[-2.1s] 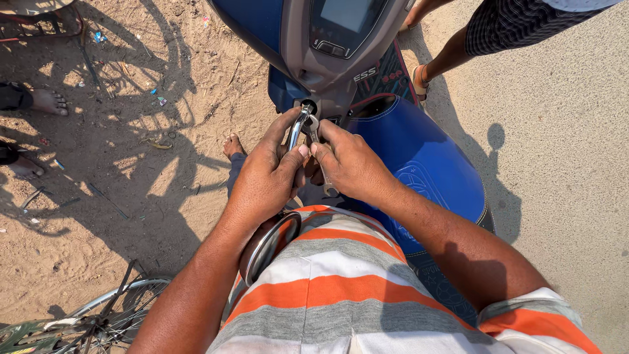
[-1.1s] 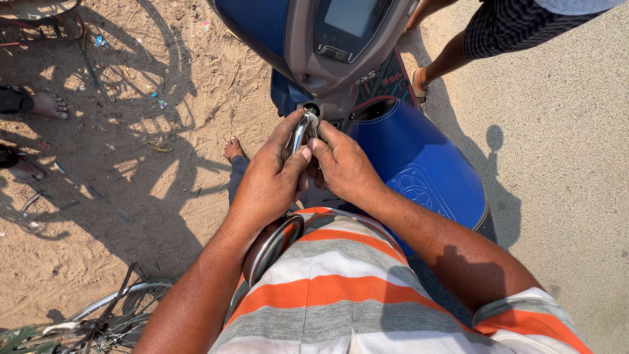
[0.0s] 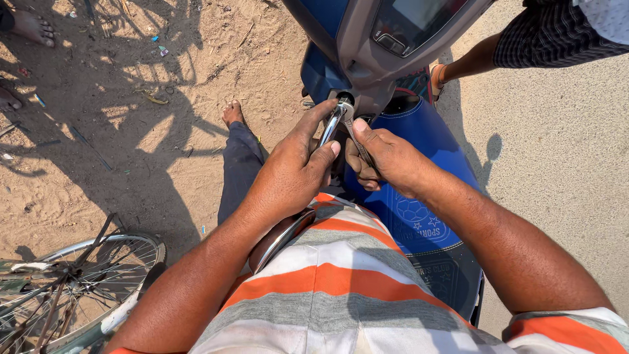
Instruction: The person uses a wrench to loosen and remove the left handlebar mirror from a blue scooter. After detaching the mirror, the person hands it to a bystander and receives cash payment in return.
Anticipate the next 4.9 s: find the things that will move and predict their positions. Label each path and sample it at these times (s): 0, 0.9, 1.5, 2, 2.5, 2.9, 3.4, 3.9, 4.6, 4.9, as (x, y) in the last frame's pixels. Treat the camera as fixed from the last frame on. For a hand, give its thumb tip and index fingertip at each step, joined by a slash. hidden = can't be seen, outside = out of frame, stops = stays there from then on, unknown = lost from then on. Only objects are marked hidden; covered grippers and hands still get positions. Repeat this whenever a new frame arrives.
steel open-ended wrench: (362, 148) (364, 142) (363, 143) (363, 143) (364, 145) (368, 147) (369, 145) (367, 142) (356, 145) (351, 141)
round chrome mirror with stem: (293, 218) (297, 199) (305, 201) (303, 197) (301, 232) (307, 238) (349, 130) (343, 138) (329, 136) (327, 132)
left hand: (337, 147)/(334, 101) (289, 218)/(317, 202) (304, 199)/(316, 200) (292, 147)/(304, 127) (324, 157)/(327, 102) (326, 168)/(325, 105) (329, 172)/(327, 110) (331, 163)/(327, 123) (338, 127)/(322, 140) (336, 124)/(320, 133)
right hand: (360, 120)/(363, 168) (364, 115)/(364, 162) (363, 112)/(364, 161) (365, 113)/(358, 157) (362, 115)/(374, 160) (364, 117)/(384, 158) (361, 119)/(387, 158) (363, 116)/(391, 157) (352, 118)/(366, 164) (351, 121)/(354, 168)

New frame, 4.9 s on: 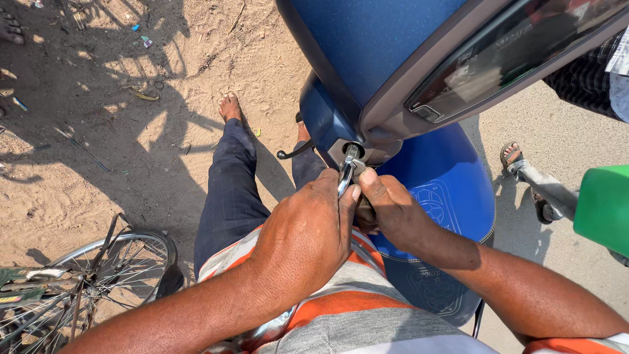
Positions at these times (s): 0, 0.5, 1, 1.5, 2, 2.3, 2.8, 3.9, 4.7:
steel open-ended wrench: (368, 193) (372, 194) (379, 195) (376, 194) (376, 198) (380, 206) (397, 222) hidden (337, 311)
round chrome mirror with stem: (342, 187) (344, 197) (346, 212) (316, 257) (305, 279) (308, 261) (308, 254) (313, 270) (311, 271)
left hand: (356, 195)/(336, 197) (355, 211)/(333, 213) (341, 223)/(330, 209) (350, 213)/(336, 207) (356, 205)/(340, 190) (342, 223)/(342, 227) (345, 206)/(340, 178) (315, 234)/(298, 211) (305, 235)/(306, 215)
right hand: (369, 174)/(372, 219) (372, 177)/(384, 220) (373, 181)/(394, 225) (374, 178)/(383, 221) (365, 195)/(362, 216) (367, 205)/(368, 218) (385, 220)/(375, 216) (400, 237)/(344, 222) (347, 211)/(309, 206)

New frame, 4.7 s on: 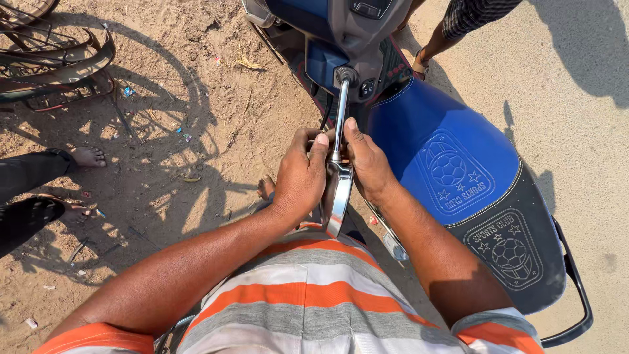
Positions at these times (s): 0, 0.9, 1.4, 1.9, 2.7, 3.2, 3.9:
steel open-ended wrench: (378, 218) (272, 90) (272, 75) (186, 163) outside outside outside
round chrome mirror with stem: (336, 163) (317, 171) (311, 174) (331, 161) stops
left hand: (321, 133)/(321, 133) (357, 97)/(336, 82) (364, 95)/(340, 82) (206, 110)/(206, 113) outside outside outside
right hand: (349, 117)/(323, 134) (334, 104)/(319, 108) (344, 102)/(325, 111) (375, 89)/(374, 103) outside outside outside

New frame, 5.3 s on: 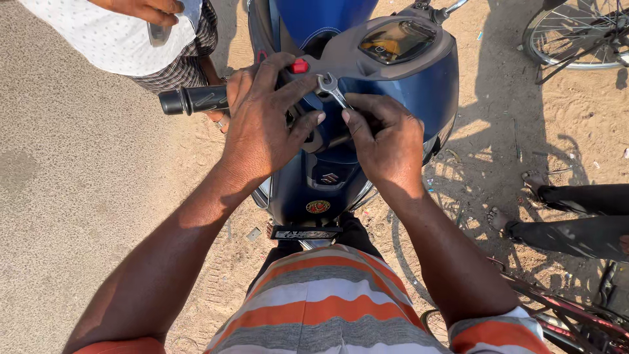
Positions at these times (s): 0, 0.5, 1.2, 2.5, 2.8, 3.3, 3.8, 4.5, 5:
steel open-ended wrench: (347, 106) (344, 112) (347, 118) (347, 113) (401, 77) (446, 129) (446, 142) (469, 85) (504, 115)
round chrome mirror with stem: (159, 28) (159, 28) (159, 28) hidden hidden hidden outside (373, 1) (423, 13)
left hand: (317, 123)/(313, 84) (315, 125)/(312, 84) (234, 120)/(223, 100) (245, 117)/(209, 94) (240, 118)/(207, 98) (288, 18)/(271, 15) outside outside outside
right hand: (347, 115)/(350, 99) (342, 118)/(342, 106) (343, 127)/(344, 140) (344, 120)/(348, 139) (395, 84)/(387, 94) (430, 108)/(412, 100) (420, 133)/(405, 125) (423, 85)/(387, 64) (451, 109)/(422, 85)

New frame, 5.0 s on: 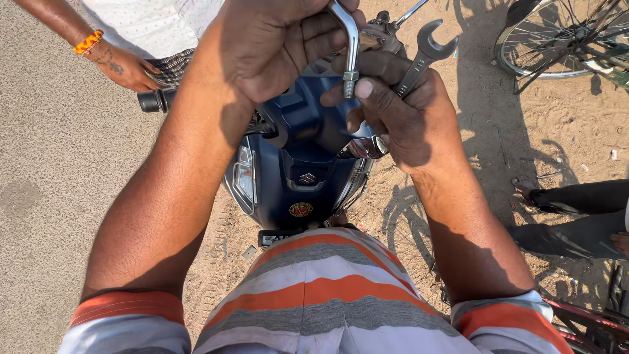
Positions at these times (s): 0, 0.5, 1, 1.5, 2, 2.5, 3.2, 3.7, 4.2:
steel open-ended wrench: (407, 83) (380, 50) (312, 24) (266, 89) (302, 93) (325, 152) (353, 128) (375, 109) (385, 89)
round chrome mirror with stem: (336, 10) (247, 17) (239, 26) (215, 92) (251, 94) (360, 114) (291, 6) (349, 128) (384, 71)
left hand: outside (273, 21)/(278, 16) (285, 52)/(271, 35) (277, 80)/(275, 72) (285, 93)/(297, 65) (301, 75)/(299, 68) (299, 80)/(290, 76) (294, 80)/(299, 67) (299, 81)/(296, 73)
right hand: (362, 80)/(343, 65) (345, 46)/(335, 35) (279, 41)/(284, 24) (256, 93)/(232, 72) (298, 89)/(269, 66) (343, 105)/(334, 78) outside/(292, 6) (331, 117)/(326, 97) (363, 92)/(367, 70)

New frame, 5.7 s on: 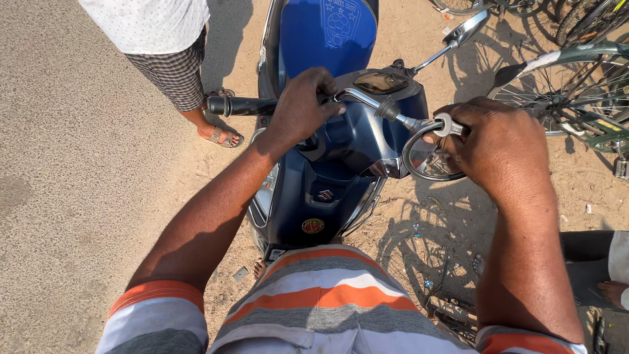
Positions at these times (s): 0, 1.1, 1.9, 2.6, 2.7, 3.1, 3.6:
steel open-ended wrench: (462, 131) (457, 132) (434, 62) (414, 4) (417, 30) (430, 130) hidden
round chrome mirror with stem: (411, 125) (413, 124) (322, 10) (386, 26) (347, 4) (409, 100) (309, 28)
left hand: (344, 108)/(332, 94) (342, 122)/(324, 67) (346, 85)/(355, 73) (348, 86)/(354, 86) (348, 86)/(350, 94) (346, 99)/(349, 91) (345, 94)/(346, 94)

